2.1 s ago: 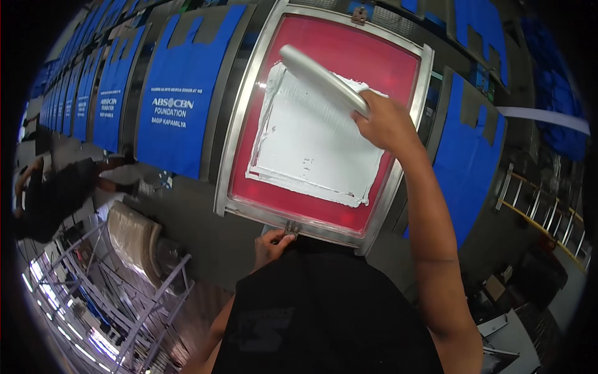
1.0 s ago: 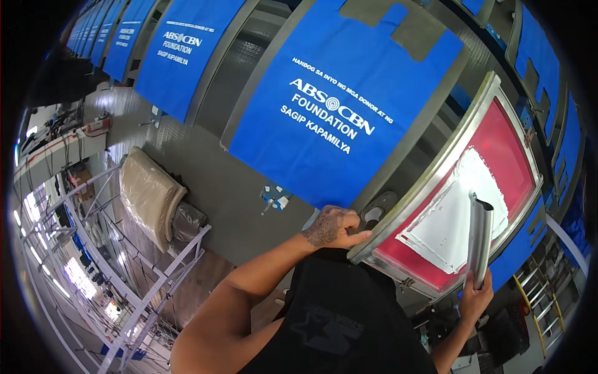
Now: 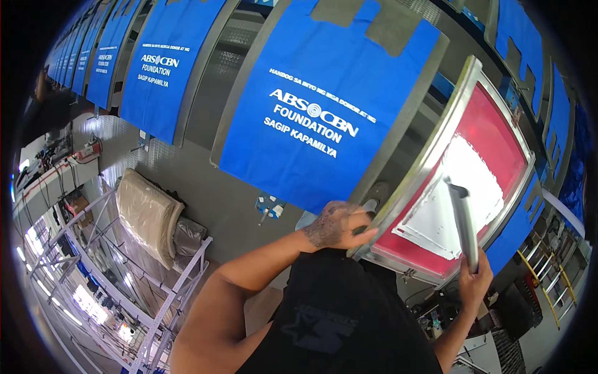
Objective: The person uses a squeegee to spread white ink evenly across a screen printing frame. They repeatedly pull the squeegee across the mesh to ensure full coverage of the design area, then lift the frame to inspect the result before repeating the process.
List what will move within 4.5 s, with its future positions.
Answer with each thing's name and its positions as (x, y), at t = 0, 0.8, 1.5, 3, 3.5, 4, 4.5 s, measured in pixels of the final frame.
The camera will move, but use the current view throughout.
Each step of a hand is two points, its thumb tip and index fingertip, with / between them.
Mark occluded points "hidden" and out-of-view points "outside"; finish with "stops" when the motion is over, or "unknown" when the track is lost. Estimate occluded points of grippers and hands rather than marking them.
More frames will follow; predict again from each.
metal squeegee with green blade: (464, 227) (433, 260) (424, 261) (472, 193) (447, 228) (495, 170) (480, 157)
screen printing frame with red mesh: (454, 190) (454, 190) (454, 190) (454, 190) (454, 190) (454, 190) (435, 182)
left hand: (375, 231)/(365, 226) (396, 250)/(408, 244) (390, 252)/(403, 246) (445, 172)/(457, 163) (413, 211)/(420, 210) (473, 153)/(476, 123) (400, 278)/(387, 279)
right hand: (468, 258)/(475, 248) (454, 276)/(460, 267) (442, 277)/(449, 270) (486, 215)/(493, 210) (464, 246)/(470, 241) (508, 201)/(511, 190) (496, 184)/(499, 170)

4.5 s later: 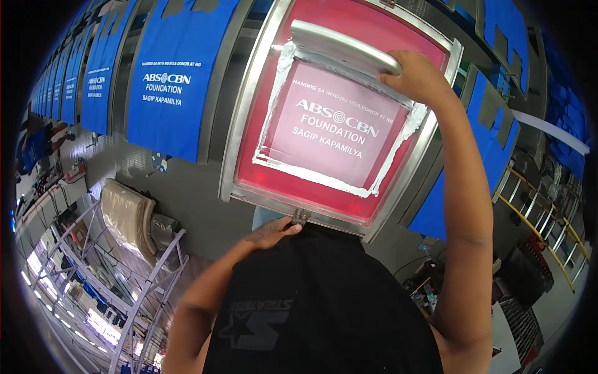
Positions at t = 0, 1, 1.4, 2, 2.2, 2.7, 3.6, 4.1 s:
metal squeegee with green blade: (344, 52) (305, 180) (416, 152) (466, 199) (481, 208) (483, 194) (447, 203) (436, 228)
screen printing frame with red mesh: (336, 112) (340, 109) (336, 114) (418, 154) (442, 168) (449, 164) (450, 169) (450, 169)
left hand: (300, 225)/(292, 229) (309, 220)/(296, 225) (237, 170)/(228, 174) (318, 184)/(305, 183) (367, 195)/(350, 188) (378, 203)/(360, 195) (409, 250)/(402, 249) (416, 220)/(420, 216)
right hand: (386, 76)/(391, 62) (342, 208)/(340, 193) (419, 160)/(415, 159) (470, 210)/(462, 203) (485, 216)/(477, 211) (487, 203)/(478, 199) (471, 222)/(472, 210) (455, 241)/(459, 228)

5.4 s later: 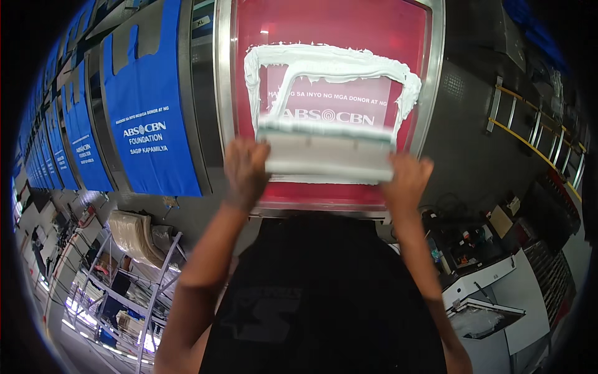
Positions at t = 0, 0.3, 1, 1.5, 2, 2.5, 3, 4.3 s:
metal squeegee with green blade: (327, 155) (332, 113) (345, 41) (330, 24) (343, 1) (333, 152) (399, 84) (544, 225)
screen printing frame with red mesh: (327, 105) (327, 105) (327, 105) (327, 105) (334, 99) (340, 92) (341, 75) (512, 151)
left hand: (266, 156)/(265, 149) (263, 114)/(260, 103) (273, 51)/(264, 27) (314, 208)/(306, 210) (337, 231)/(328, 239) (340, 218)/(328, 228) (338, 204)/(329, 209) (439, 170)/(421, 148)
right hand: (387, 166)/(391, 158) (405, 134)/(410, 126) (418, 75)/(426, 58) (389, 43)/(395, 25) (389, 25)/(388, 4) (388, 173)/(377, 158) (421, 131)/(434, 122) (547, 238)/(539, 222)

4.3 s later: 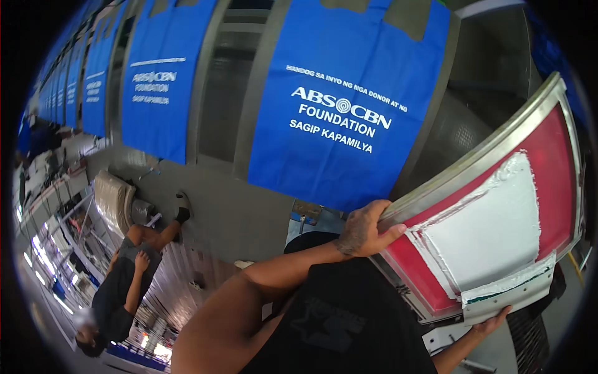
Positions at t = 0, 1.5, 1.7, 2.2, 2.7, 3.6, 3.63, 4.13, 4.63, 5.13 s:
metal squeegee with green blade: (509, 295) (525, 285) (529, 288) (540, 287) (533, 299) (536, 277) (537, 276) (359, 266) (265, 244) (252, 227)
screen printing frame with red mesh: (486, 220) (555, 230) (565, 236) (565, 233) (558, 243) (558, 227) (558, 224) (302, 257) (268, 260) (263, 248)
left hand: (399, 226)/(389, 203) (492, 193)/(484, 177) (497, 178)/(492, 165) (495, 178)/(500, 163) (492, 194)/(489, 178) (471, 188)/(470, 176) (464, 191)/(464, 180) (292, 275)/(299, 274) (286, 283)/(294, 284) (289, 277)/(293, 273)
right hand: (510, 307)/(505, 291) (521, 298)/(525, 282) (523, 303)/(529, 287) (527, 304)/(534, 289) (524, 312)/(532, 296) (525, 296)/(534, 275) (527, 294)/(536, 273) (369, 280)/(370, 260) (263, 250)/(268, 238) (250, 232)/(257, 222)

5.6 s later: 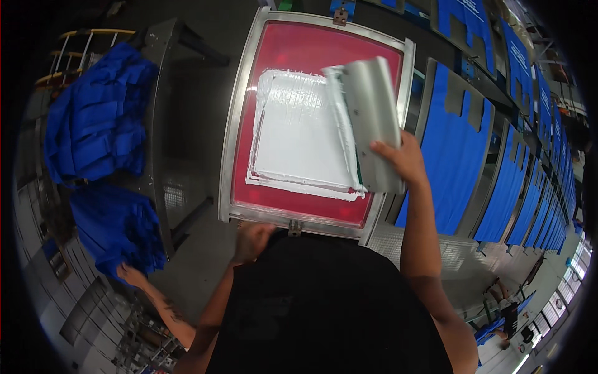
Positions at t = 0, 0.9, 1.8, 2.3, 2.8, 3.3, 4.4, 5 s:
metal squeegee with green blade: (371, 126) (299, 199) (318, 222) (352, 128) (357, 139) (348, 183) (371, 108) (351, 227)
screen printing frame with red mesh: (314, 123) (314, 123) (314, 123) (314, 123) (314, 123) (314, 123) (355, 164) (363, 177)
left hand: (267, 229)/(265, 219) (282, 226)/(265, 208) (271, 222)/(273, 212) (301, 129)/(301, 118) (307, 135)/(305, 123) (302, 182)/(301, 171) (339, 266)/(332, 271) (348, 268)/(344, 272)
right hand: (374, 142)/(380, 135) (337, 213)/(327, 199) (360, 240)/(364, 230) (398, 166)/(404, 155) (398, 164)/(407, 155) (390, 203)/(397, 194) (402, 129)/(400, 109) (388, 240)/(384, 232)

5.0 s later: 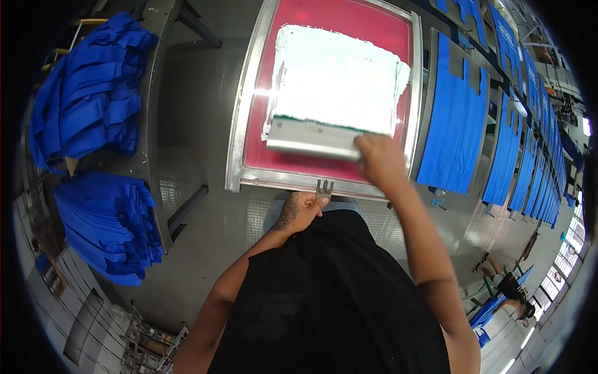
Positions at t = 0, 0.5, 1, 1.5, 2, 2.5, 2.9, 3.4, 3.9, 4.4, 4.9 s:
metal squeegee with green blade: (320, 139) (406, 104) (419, 122) (475, 156) (472, 153) (441, 107) (437, 170) (433, 207) (433, 216) (455, 175) (464, 144)
screen printing frame with red mesh: (329, 92) (329, 92) (345, 106) (410, 122) (406, 125) (401, 130) (407, 135) (430, 145) stops
left hand: (326, 200)/(322, 209) (314, 196)/(302, 202) (249, 168)/(243, 186) (335, 164)/(316, 167) (346, 187)/(324, 186) (396, 241)/(392, 238) (403, 238)/(399, 240) (406, 208)/(409, 192) (409, 215)/(411, 215) (421, 165)/(427, 152) (434, 139)/(434, 128)
right hand: (367, 152)/(360, 141) (410, 117)/(411, 120) (427, 128)/(415, 133) (480, 164)/(468, 163) (477, 161)/(466, 160) (465, 131)/(465, 122) (465, 188)/(462, 177) (456, 217)/(458, 204) (455, 220)/(460, 215) (480, 189)/(485, 179) (483, 167)/(487, 160)

